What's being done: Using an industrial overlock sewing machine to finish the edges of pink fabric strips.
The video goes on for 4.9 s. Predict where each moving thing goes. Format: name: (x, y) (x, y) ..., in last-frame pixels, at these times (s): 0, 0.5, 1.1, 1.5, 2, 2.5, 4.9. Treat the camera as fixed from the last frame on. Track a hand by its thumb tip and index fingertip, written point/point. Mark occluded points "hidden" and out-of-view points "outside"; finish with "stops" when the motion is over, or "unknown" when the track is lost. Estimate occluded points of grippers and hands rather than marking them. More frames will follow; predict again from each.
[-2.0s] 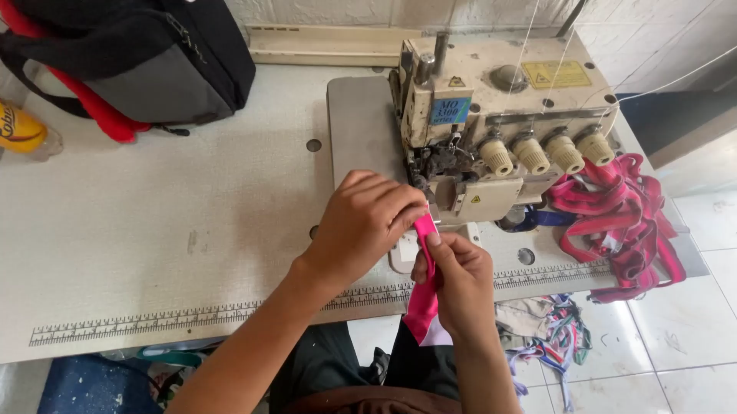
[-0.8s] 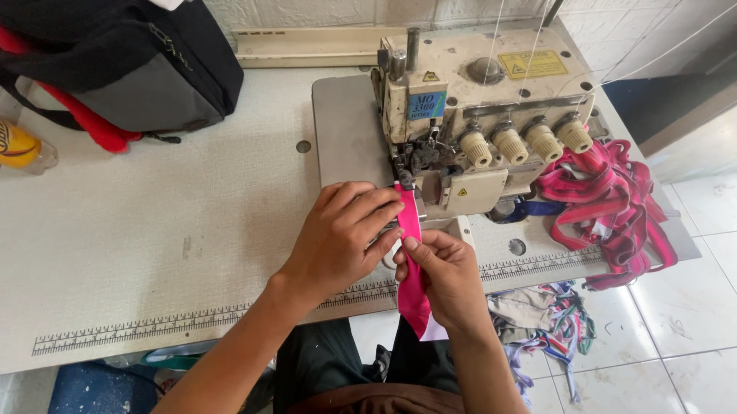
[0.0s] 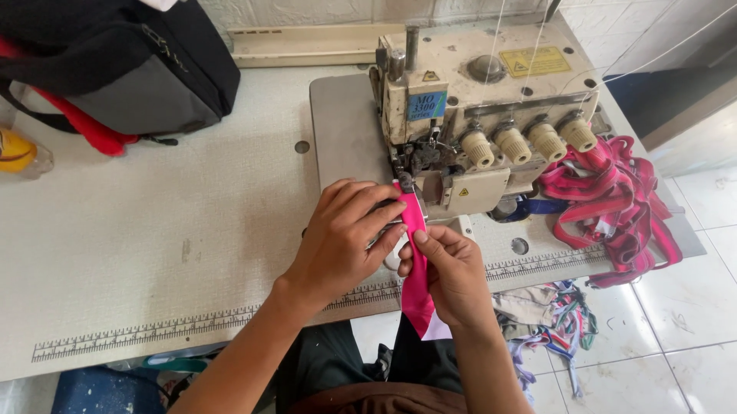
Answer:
pink fabric strip with white lining: (417, 282) (416, 283) (418, 276) (420, 255) (411, 264) (412, 257) (419, 237)
left hand: (405, 224)/(407, 208) (405, 221)/(405, 206) (392, 222)/(397, 210) (398, 279)/(401, 267) (404, 292)/(422, 305) (410, 308)/(411, 335) unknown
right hand: (418, 233)/(408, 237) (413, 236)/(403, 236) (417, 239)/(406, 244) (416, 281)/(420, 287) (443, 334)/(429, 324) (406, 277)/(394, 290) (436, 299)/(413, 303)

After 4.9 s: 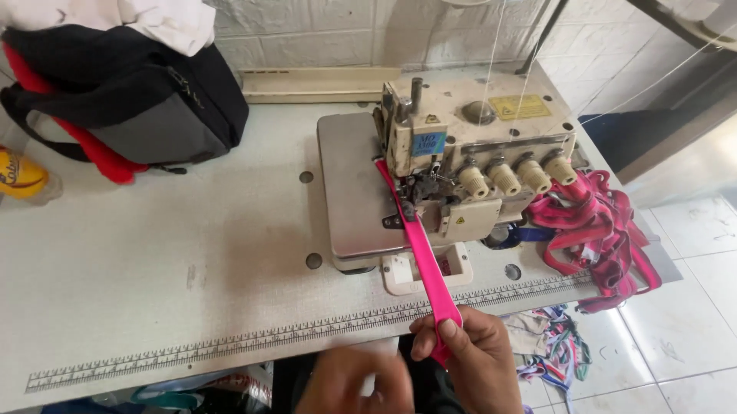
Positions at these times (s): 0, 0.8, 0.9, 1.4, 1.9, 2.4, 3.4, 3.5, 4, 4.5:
pink fabric strip with white lining: (427, 265) (426, 259) (425, 258) (420, 272) (419, 270) (427, 263) (419, 255) (419, 255) (427, 258) (422, 245)
right hand: (445, 324)/(422, 328) (428, 289)/(412, 307) (427, 286)/(414, 305) outside/(376, 383) (457, 327)/(436, 309) (432, 305)/(417, 317) (418, 294)/(411, 303) (418, 304)/(412, 315) (439, 300)/(420, 313) (422, 262)/(408, 279)

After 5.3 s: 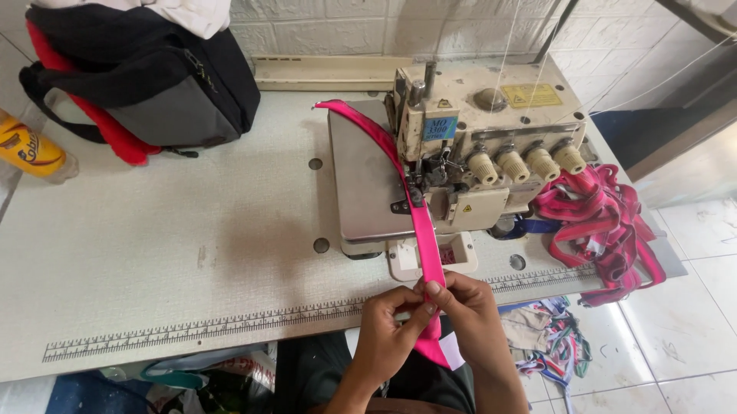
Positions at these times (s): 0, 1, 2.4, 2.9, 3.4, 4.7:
left hand: (437, 301)/(434, 317) (419, 297)/(417, 300) unknown
right hand: (428, 284)/(422, 295) (443, 294)/(432, 299) (458, 309)/(448, 313) (455, 270)/(413, 275) (419, 285)/(418, 303) (423, 335)/(410, 354)

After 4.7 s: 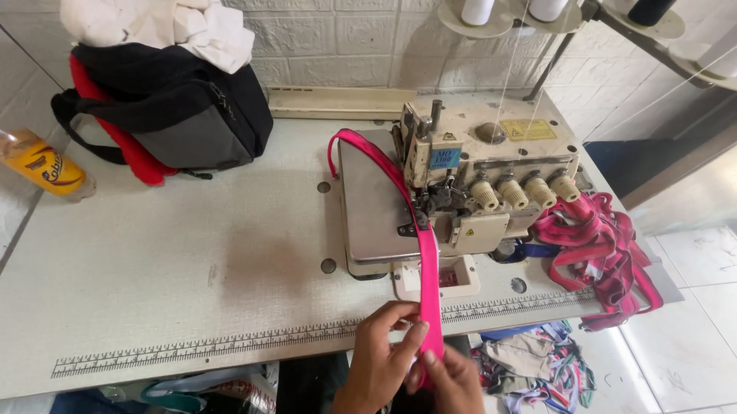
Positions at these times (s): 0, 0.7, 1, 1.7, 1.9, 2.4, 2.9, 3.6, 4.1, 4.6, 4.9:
pink fabric strip with white lining: (428, 246) (422, 239) (426, 240) (424, 239) (423, 237) stops
left hand: (424, 323)/(430, 311) (435, 341)/(442, 362) (461, 368)/(453, 373) (424, 360)/(415, 350) (427, 367)/(433, 369) (442, 391)/(444, 394) (439, 380)/(445, 382) (429, 376)/(429, 382) (422, 377)/(434, 376) (422, 374)/(436, 386) (419, 371)/(430, 367)
right hand: (425, 353)/(412, 372) (427, 317)/(418, 330) (446, 325)/(432, 341) (431, 288)/(418, 305) (427, 303)/(419, 316) (446, 333)/(437, 351) (436, 290)/(427, 309) (424, 310)/(415, 314) (427, 331)/(425, 349) (436, 325)/(419, 356) (434, 296)/(421, 321)

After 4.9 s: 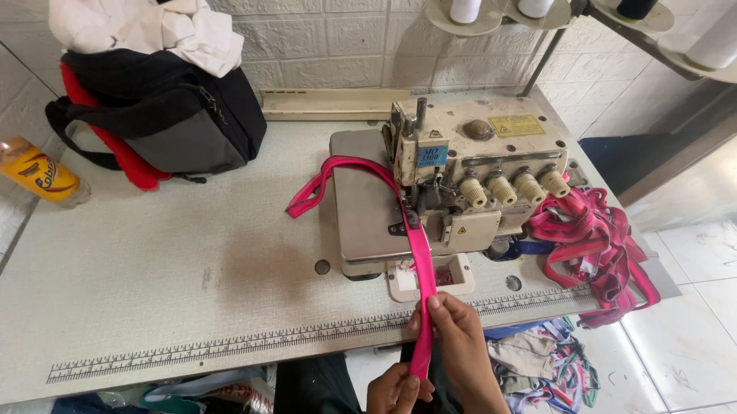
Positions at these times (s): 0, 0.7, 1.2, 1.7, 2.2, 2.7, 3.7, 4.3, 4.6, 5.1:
pink fabric strip with white lining: (416, 235) (397, 195) (396, 192) (393, 186) (385, 175) (381, 171) (382, 171) (375, 167) (368, 160) (360, 154)
left hand: (416, 374)/(428, 370) (423, 328)/(424, 321) (422, 327)/(425, 341) (426, 352)/(426, 358) (405, 307)/(412, 305) (424, 282)/(428, 299) (421, 302)/(424, 313) (413, 308)/(419, 306) (410, 272)/(417, 256) (413, 262)/(413, 255)
right hand: (429, 297)/(416, 323) (428, 336)/(419, 350) (432, 318)/(419, 300) (436, 311)/(423, 329) (426, 270)/(410, 291) (430, 297)/(418, 320) (423, 292)/(414, 296) (422, 269)/(414, 285) (421, 254)/(412, 270) (432, 250)/(420, 271)

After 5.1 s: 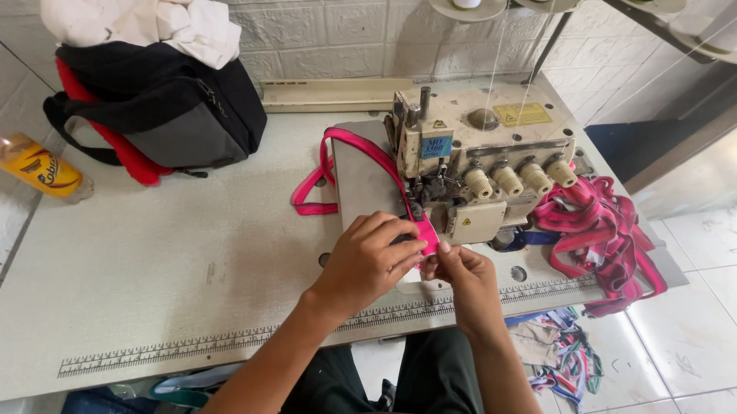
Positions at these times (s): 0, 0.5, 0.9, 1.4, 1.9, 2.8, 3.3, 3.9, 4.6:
pink fabric strip with white lining: (366, 145) (368, 146) (361, 140) (347, 133) (359, 137) (369, 351) (422, 344) (443, 298) (449, 301)
left hand: (421, 254)/(421, 246) (424, 259)/(423, 243) (420, 256)/(416, 232) (389, 212)/(391, 199) (366, 137)/(368, 129) (424, 388)/(431, 371) (428, 360)/(433, 351) (410, 231)/(400, 227) (426, 240)/(417, 225)
right hand: (440, 241)/(428, 262) (451, 265)/(442, 282) (449, 266)/(441, 283) (450, 266)/(441, 284) (451, 265)/(443, 281) (478, 274)/(477, 257) (433, 356)/(423, 364) (457, 317)/(440, 332) (461, 333)/(441, 329)

